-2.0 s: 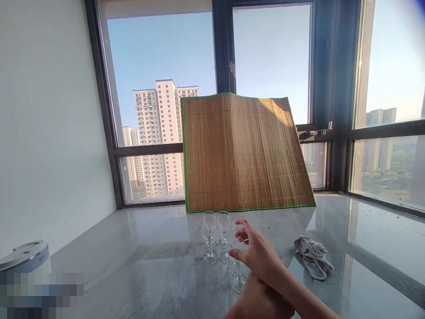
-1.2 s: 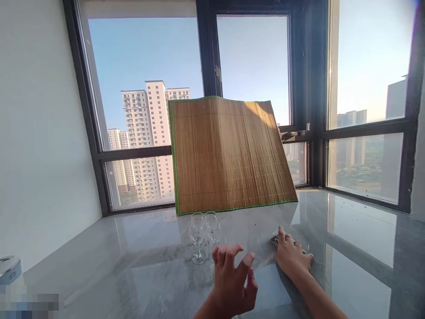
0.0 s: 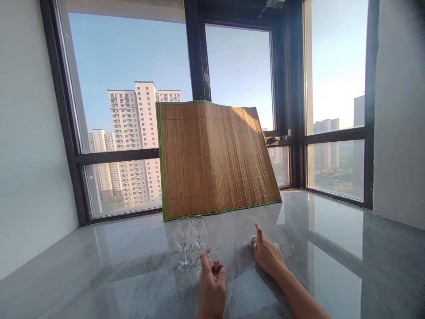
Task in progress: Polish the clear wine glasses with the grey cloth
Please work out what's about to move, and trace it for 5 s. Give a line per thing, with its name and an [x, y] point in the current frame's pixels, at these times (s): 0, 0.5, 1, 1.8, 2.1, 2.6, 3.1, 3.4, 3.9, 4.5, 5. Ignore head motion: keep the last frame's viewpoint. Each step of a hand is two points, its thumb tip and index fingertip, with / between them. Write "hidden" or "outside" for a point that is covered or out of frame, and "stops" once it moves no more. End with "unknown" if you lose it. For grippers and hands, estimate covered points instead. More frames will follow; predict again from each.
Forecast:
grey cloth: [259, 245] [245, 231] [235, 233] [237, 241] [236, 243] [245, 246] [246, 247] [245, 248] [242, 242] [245, 249] [239, 248]
clear wine glass: [214, 261] [220, 249] [221, 247] [224, 247] [227, 253] stops
left hand: [220, 262]/[211, 250] [224, 257]/[217, 243] [223, 257]/[216, 242] [227, 254]/[228, 264] [222, 269]/[228, 261] [220, 266]/[227, 260] [221, 265]/[227, 260] [221, 266]/[227, 259] [222, 265]/[227, 259] [223, 264]/[230, 257] [221, 263]/[227, 255]
right hand: [257, 243]/[255, 225] [247, 240]/[250, 215] [237, 245]/[241, 214] [240, 251]/[237, 223] [243, 252]/[234, 226] [250, 253]/[241, 234] [243, 237]/[246, 229] [243, 239]/[243, 229] [243, 237]/[239, 225] [240, 234]/[236, 232] [242, 236]/[237, 223]

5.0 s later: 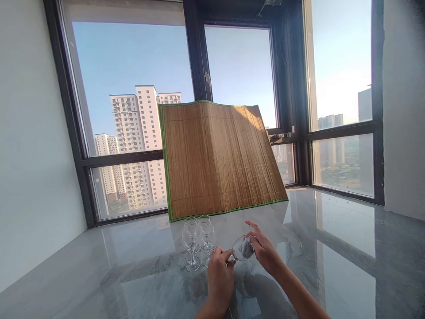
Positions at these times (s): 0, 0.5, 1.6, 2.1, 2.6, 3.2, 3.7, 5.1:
grey cloth: [248, 246] [247, 245] [238, 250] [237, 251] [238, 251] [240, 246] [258, 235] [242, 228]
clear wine glass: [239, 251] [237, 250] [226, 247] [223, 245] [224, 241] [233, 244] [251, 230] [252, 223]
clear wine glass: [208, 246] [208, 246] [208, 246] [208, 246] [208, 246] [208, 246] hidden [229, 242]
left hand: [230, 262]/[236, 254] [230, 260]/[235, 255] [235, 256]/[224, 250] [233, 253]/[222, 238] [237, 254]/[226, 238] [235, 252]/[232, 241] unknown
right hand: [250, 234]/[245, 221] [246, 239]/[242, 222] [234, 248]/[232, 233] [229, 257]/[227, 240] [232, 262]/[232, 239] [236, 252]/[239, 233] [255, 238]/[259, 229] [239, 231]/[242, 220]

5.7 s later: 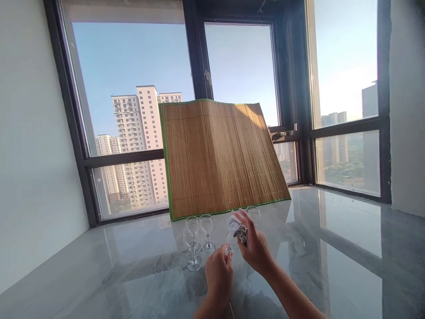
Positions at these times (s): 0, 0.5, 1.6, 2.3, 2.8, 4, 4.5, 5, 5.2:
grey cloth: [239, 231] [237, 232] [237, 234] [242, 232] [236, 244] [276, 228] [268, 235] [268, 235] [272, 237]
clear wine glass: [231, 239] [230, 241] [228, 241] [230, 242] [227, 243] [271, 227] [263, 236] stops
clear wine glass: [192, 248] [192, 248] [192, 248] [192, 248] [192, 248] [192, 248] [191, 247] [201, 244] [203, 243]
left hand: [229, 253]/[229, 246] [228, 253]/[227, 248] [227, 252]/[226, 246] [229, 249]/[225, 237] [231, 252]/[214, 232] [202, 239]/[192, 226] [196, 250]/[187, 243] [206, 249]/[202, 240] [208, 249]/[204, 239]
right hand: [242, 238]/[240, 211] [236, 233]/[233, 221] [242, 241]/[238, 213] [246, 235]/[244, 212] [238, 251]/[231, 225] [264, 226]/[276, 221] [260, 237]/[270, 231] [261, 238]/[270, 233] [264, 240]/[276, 233]

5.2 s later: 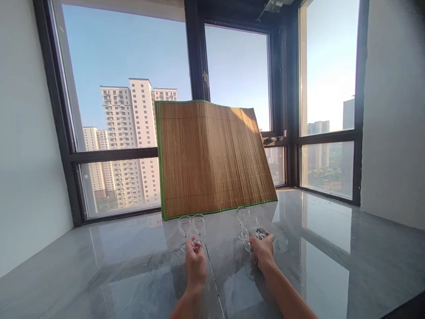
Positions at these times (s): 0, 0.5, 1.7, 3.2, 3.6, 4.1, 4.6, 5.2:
grey cloth: [260, 236] [271, 233] [228, 229] [228, 228] [226, 230] [219, 236] [218, 237] [222, 232]
clear wine glass: [195, 242] [199, 240] [207, 253] [212, 251] [211, 253] [210, 255] [209, 254] [211, 237]
left hand: [200, 247]/[196, 238] [206, 251]/[204, 239] [211, 252]/[212, 251] [203, 260]/[207, 235] [203, 262]/[208, 236] [204, 259]/[207, 237] [205, 258]/[208, 236] [210, 248]/[202, 229]
right hand: [252, 238]/[263, 233] [260, 228]/[277, 221] [227, 234]/[227, 220] [227, 236]/[226, 224] [225, 238]/[224, 226] [219, 244]/[217, 231] [218, 244]/[216, 231] [221, 231]/[219, 229]

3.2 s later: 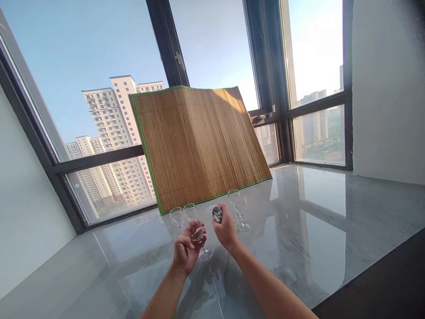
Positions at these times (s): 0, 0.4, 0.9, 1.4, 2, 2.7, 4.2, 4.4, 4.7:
grey cloth: [217, 214] [215, 216] [209, 222] [207, 223] [210, 218] [211, 219] hidden [220, 226] [220, 224]
clear wine glass: [201, 237] [201, 239] [200, 241] [200, 240] [199, 225] [202, 229] hidden [216, 215] [218, 212]
left hand: [193, 247]/[196, 223] [194, 249]/[197, 224] [194, 246]/[197, 225] [196, 245]/[198, 224] [200, 235]/[191, 218] [207, 234]/[199, 218] [186, 225]/[189, 224] [187, 226]/[188, 226] [195, 229]/[191, 227]
right hand: [217, 220]/[215, 209] [215, 223]/[213, 212] [210, 230]/[206, 218] [209, 230]/[205, 218] [208, 217]/[207, 216] [210, 219]/[205, 217] unknown

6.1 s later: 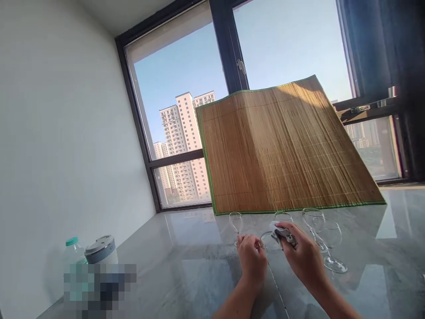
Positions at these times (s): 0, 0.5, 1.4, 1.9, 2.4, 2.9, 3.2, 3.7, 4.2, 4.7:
grey cloth: [284, 237] [275, 243] [276, 237] [291, 232] [279, 247] [280, 249] [294, 249] [301, 251] [285, 265] [301, 256]
clear wine glass: [267, 243] [257, 236] [267, 242] [268, 238] [263, 233] [274, 237] [287, 235] [297, 237] [301, 239] [301, 239]
clear wine glass: [236, 229] [236, 229] [236, 229] [236, 229] [236, 229] [236, 229] [236, 229] [237, 226] [252, 236] [266, 244]
left hand: [256, 245]/[264, 248] [256, 240]/[261, 240] [261, 251]/[267, 250] [264, 241]/[268, 239] [270, 252]/[266, 231] [261, 245]/[264, 233] [233, 231]/[227, 223] [241, 236]/[236, 226] [252, 243]/[254, 236] [265, 250]/[269, 245]
right hand: [283, 235]/[276, 227] [274, 242]/[272, 239] [276, 237]/[271, 228] [290, 228]/[289, 223] [270, 242]/[268, 235] [277, 249]/[272, 238] [290, 250]/[290, 242] [302, 249]/[302, 241] [290, 270]/[277, 252] [304, 259]/[293, 247]

